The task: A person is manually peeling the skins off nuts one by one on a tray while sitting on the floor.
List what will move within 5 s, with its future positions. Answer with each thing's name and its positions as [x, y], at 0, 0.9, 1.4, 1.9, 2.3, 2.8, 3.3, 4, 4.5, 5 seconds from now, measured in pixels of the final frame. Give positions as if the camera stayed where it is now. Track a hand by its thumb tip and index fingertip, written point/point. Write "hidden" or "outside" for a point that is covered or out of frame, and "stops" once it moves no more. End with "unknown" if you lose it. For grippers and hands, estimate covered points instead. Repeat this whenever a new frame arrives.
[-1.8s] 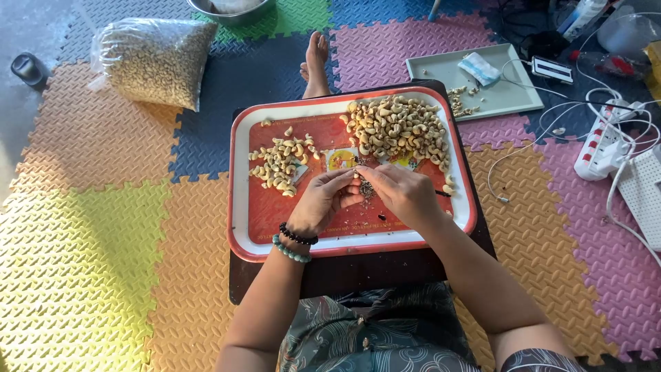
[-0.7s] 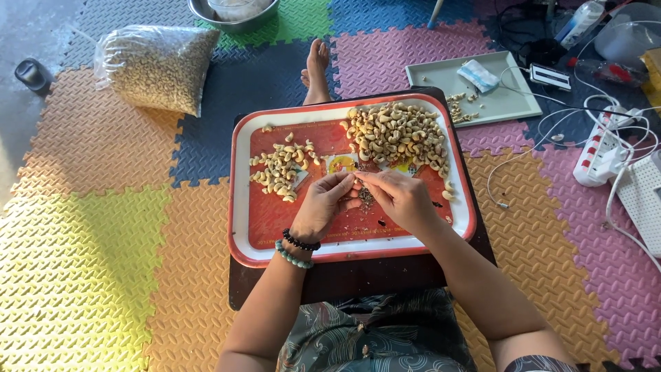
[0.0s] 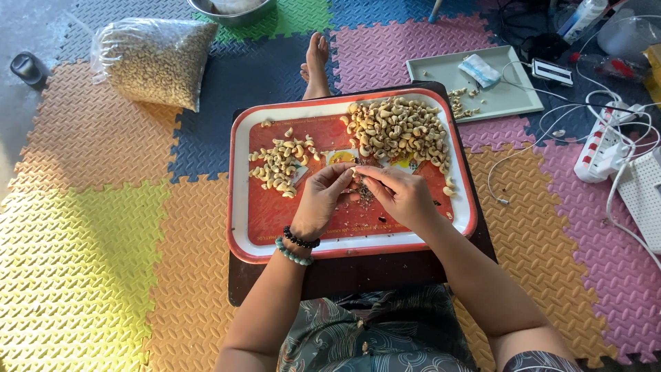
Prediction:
small black-handled peeling knife: [393, 187] [392, 186] [392, 186] [407, 167] [481, 164] [437, 162] [402, 182] [388, 183] stops
cashew nut: hidden hidden hidden hidden hidden [401, 161] [356, 165] stops
left hand: [352, 170]/[357, 166] [353, 175]/[358, 171] [353, 172]/[356, 169] [343, 165]/[350, 163] [286, 153]/[304, 150] [351, 170]/[358, 163] [348, 172]/[351, 161] [354, 177]/[352, 159] [355, 176]/[354, 163] [354, 171]/[353, 160]
right hand: [365, 177]/[358, 166] [367, 177]/[361, 170] [368, 177]/[359, 168] [390, 159]/[388, 133] [451, 146]/[462, 119] [401, 165]/[404, 132] [382, 167]/[371, 151] [366, 177]/[359, 160] stops

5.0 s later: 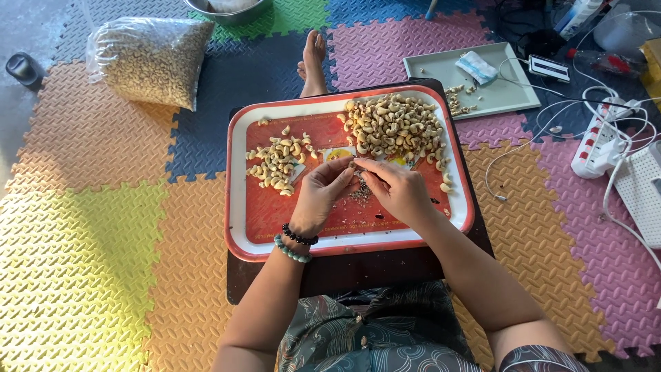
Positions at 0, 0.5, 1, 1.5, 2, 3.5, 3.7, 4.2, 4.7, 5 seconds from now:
left hand: [351, 169]/[350, 158] [340, 164]/[348, 161] [340, 163]/[349, 162] [339, 164]/[345, 162] [346, 173]/[345, 158] [345, 169]/[351, 164] [347, 168]/[352, 164] [346, 168]/[352, 168] stops

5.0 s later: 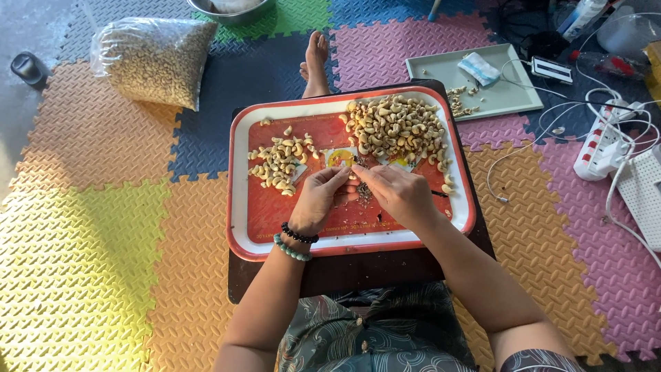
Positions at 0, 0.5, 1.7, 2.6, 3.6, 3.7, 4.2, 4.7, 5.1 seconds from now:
small black-handled peeling knife: [399, 180] [388, 183] [387, 183] [388, 184] [388, 184] [389, 184] [396, 185] [465, 176] [467, 178]
left hand: [348, 167]/[354, 172] [348, 166]/[353, 170] [349, 166]/[352, 163] [342, 164]/[346, 167] [355, 175]/[351, 165] [355, 176]/[350, 167] [357, 177]/[354, 169] [321, 159]/[315, 146] [339, 169]/[341, 163]
right hand: [367, 177]/[352, 168] [363, 178]/[357, 162] [365, 174]/[358, 166] [366, 176]/[359, 160] [364, 175]/[357, 163] [365, 176]/[357, 164] [366, 175]/[357, 170] [427, 158]/[432, 132] [433, 164]/[436, 141]

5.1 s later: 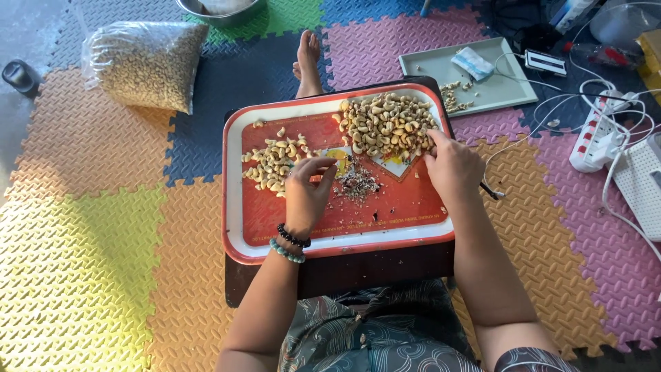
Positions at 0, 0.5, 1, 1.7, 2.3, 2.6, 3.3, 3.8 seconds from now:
small black-handled peeling knife: [463, 172] [387, 176] [382, 179] [382, 181] [381, 183] [382, 185] stops
cashew nut: [429, 151] [353, 174] [348, 166] stops
left hand: [333, 166]/[335, 160] [350, 174]/[352, 168] [342, 169]/[345, 161] [347, 175]/[346, 158] [350, 175]/[348, 161] [351, 176]/[347, 161] [353, 177]/[351, 165] [354, 179]/[352, 169]
right hand: [428, 159]/[430, 135] [357, 179]/[353, 149] [359, 173]/[350, 157] [358, 173]/[350, 157] [357, 175]/[351, 164] [355, 175]/[349, 166] [359, 173]/[349, 163] [359, 173]/[352, 169]

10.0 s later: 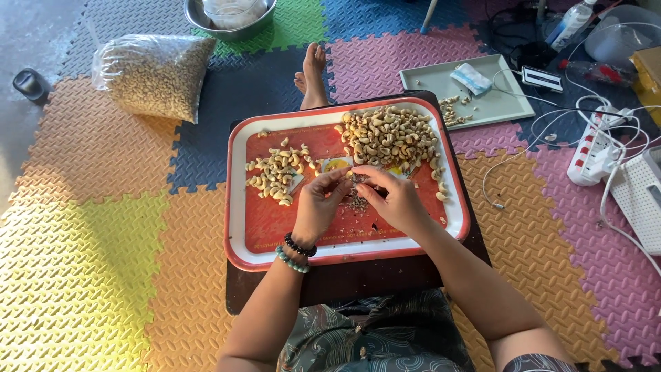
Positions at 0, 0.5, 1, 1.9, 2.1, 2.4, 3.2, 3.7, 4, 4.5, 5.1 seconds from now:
small black-handled peeling knife: [381, 189] [382, 189] [388, 188] [383, 190] [383, 190] [393, 189] [471, 181] [402, 173] [391, 184] [388, 178] [383, 188]
cashew nut: hidden hidden hidden hidden hidden hidden [431, 165] [374, 174] [357, 181] [348, 163] [349, 172]
left hand: [349, 182]/[349, 168] [348, 180]/[350, 168] [348, 180]/[353, 172] [349, 181]/[353, 174] [349, 181]/[352, 175] [349, 183]/[352, 179] [312, 165]/[296, 148] [350, 181]/[355, 172] [351, 186]/[355, 176] [346, 180]/[343, 166] [349, 183]/[346, 169]
right hand: [359, 184]/[355, 168] [360, 183]/[356, 167] [359, 182]/[351, 171] [358, 184]/[352, 171] [358, 182]/[350, 170] [364, 184]/[352, 178] [430, 174]/[434, 148] [377, 176]/[371, 147] [362, 190]/[355, 163] [375, 170]/[364, 155] [359, 181]/[351, 168]

